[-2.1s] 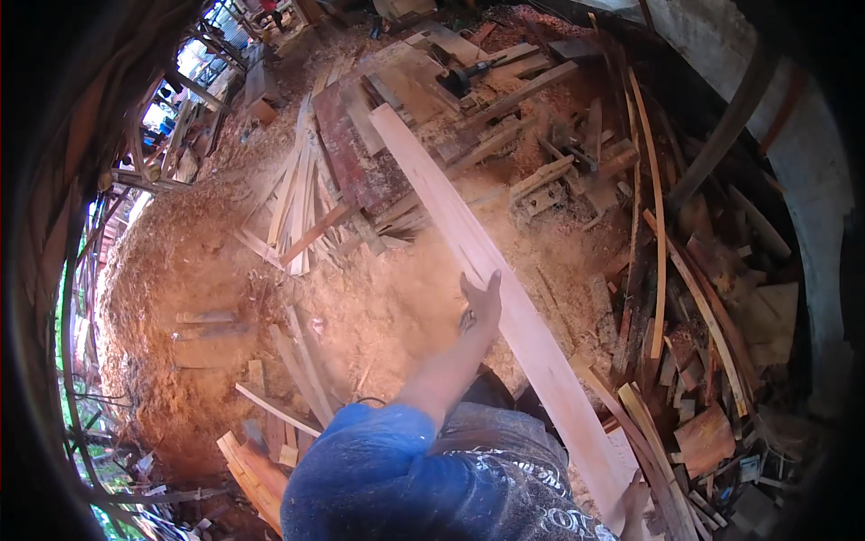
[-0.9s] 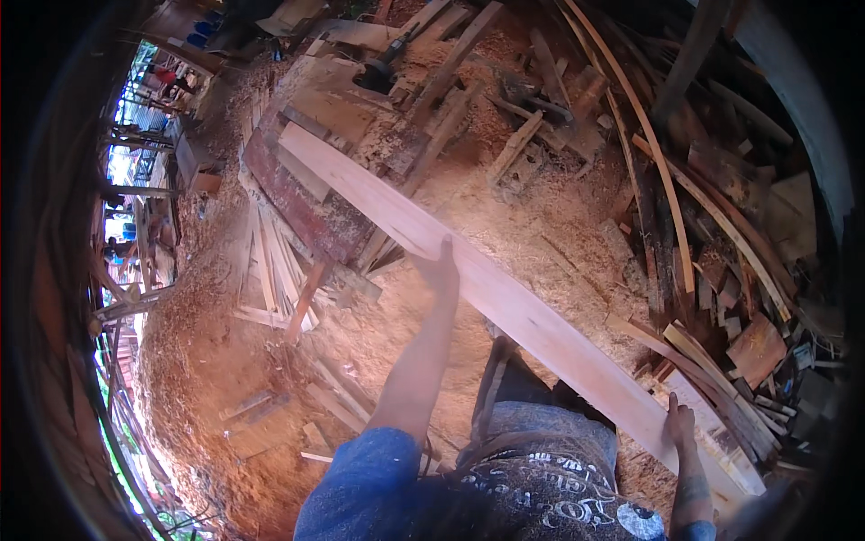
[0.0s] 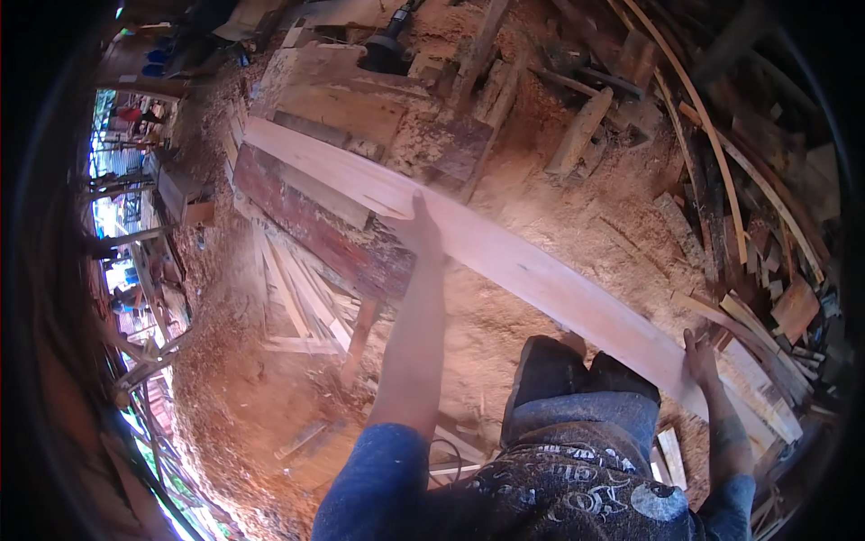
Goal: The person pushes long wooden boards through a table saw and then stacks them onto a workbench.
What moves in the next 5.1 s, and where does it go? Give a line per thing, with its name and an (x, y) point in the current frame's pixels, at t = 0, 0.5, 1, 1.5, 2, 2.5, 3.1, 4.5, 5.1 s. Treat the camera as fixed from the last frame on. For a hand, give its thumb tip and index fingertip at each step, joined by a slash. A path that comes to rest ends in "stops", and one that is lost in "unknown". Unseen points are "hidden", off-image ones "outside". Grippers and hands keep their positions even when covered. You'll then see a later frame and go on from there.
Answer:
long pale wooden board: (473, 243) (411, 211) (369, 186) (342, 180) (379, 188) (385, 197) (319, 165) (276, 143) (229, 135)
left hand: (421, 193)/(382, 216) (346, 167)/(318, 193) (294, 149)/(272, 168) (257, 129)/(257, 142) (360, 190)/(339, 193) (389, 181)/(359, 193) (282, 140)/(265, 151) (343, 163)/(317, 179) (260, 157)/(252, 166)
right hand: (686, 334)/(692, 353) (618, 290)/(629, 317) (513, 230)/(529, 254) (411, 180)/(432, 200) (470, 193)/(485, 201) (637, 340)/(658, 334) (442, 228)/(485, 229) (377, 212)/(364, 178) (279, 162)/(271, 142)

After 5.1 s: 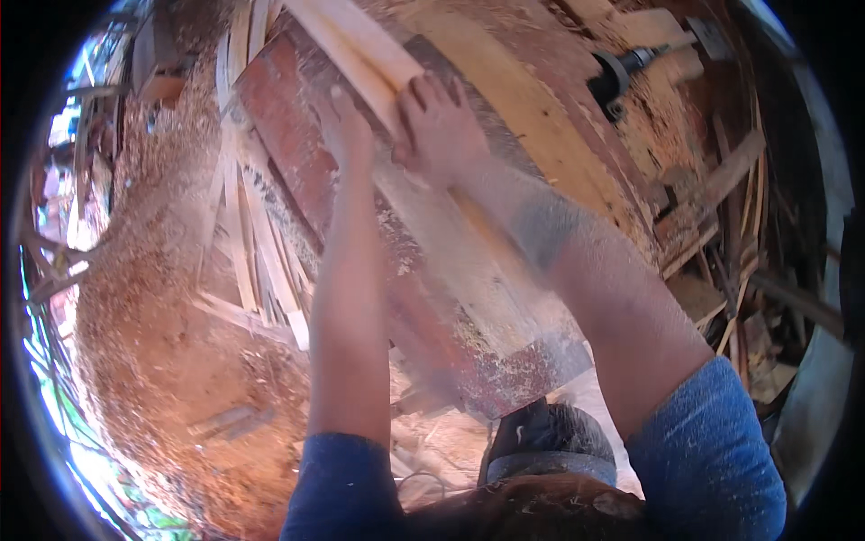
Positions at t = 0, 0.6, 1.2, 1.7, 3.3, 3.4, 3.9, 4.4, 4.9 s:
long pale wooden board: (328, 19) (332, 13) (262, 70) (303, 258) hidden hidden hidden (507, 437) (487, 445)
thin wooden strip: hidden (317, 12) (299, 115) (330, 412) (638, 507) (646, 512) outside (677, 461) (677, 461)
left hand: (354, 98)/(319, 97) (381, 252)/(349, 244) (377, 254)/(344, 246) (466, 386)/(458, 356) (626, 500)/(631, 492) (638, 500)/(642, 493) outside (573, 481)/(568, 471) (460, 511)/(456, 502)
right hand: (401, 142)/(407, 94) (352, 43)/(388, 19) (308, 138)/(313, 111) (491, 453)/(512, 433) outside outside (572, 534)/(571, 531) (609, 507)/(608, 506) (578, 469)/(590, 451)

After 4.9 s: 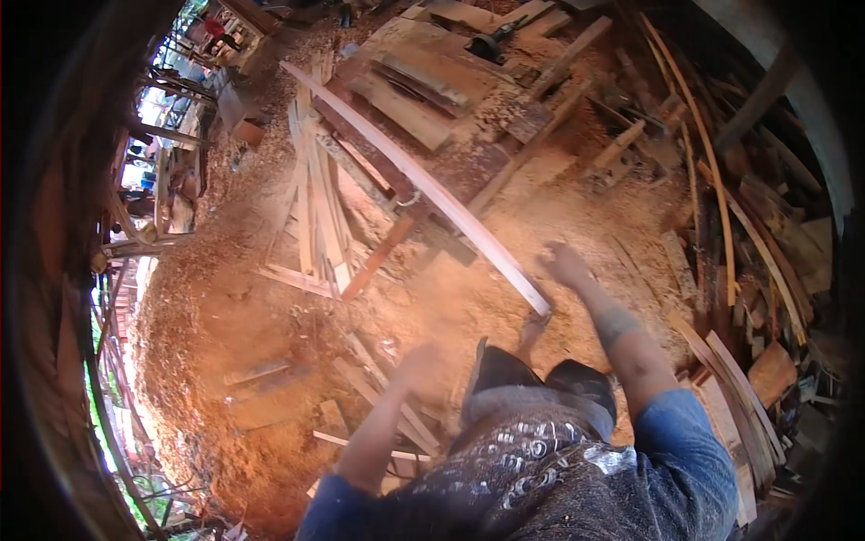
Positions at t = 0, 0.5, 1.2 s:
long pale wooden board: (412, 170) (438, 182) (555, 264)
left hand: (439, 361)/(437, 355) (416, 276)/(416, 269) (479, 253)/(472, 244)
right hand: (540, 258)/(548, 243) (509, 268)/(510, 257) (694, 480)/(701, 459)

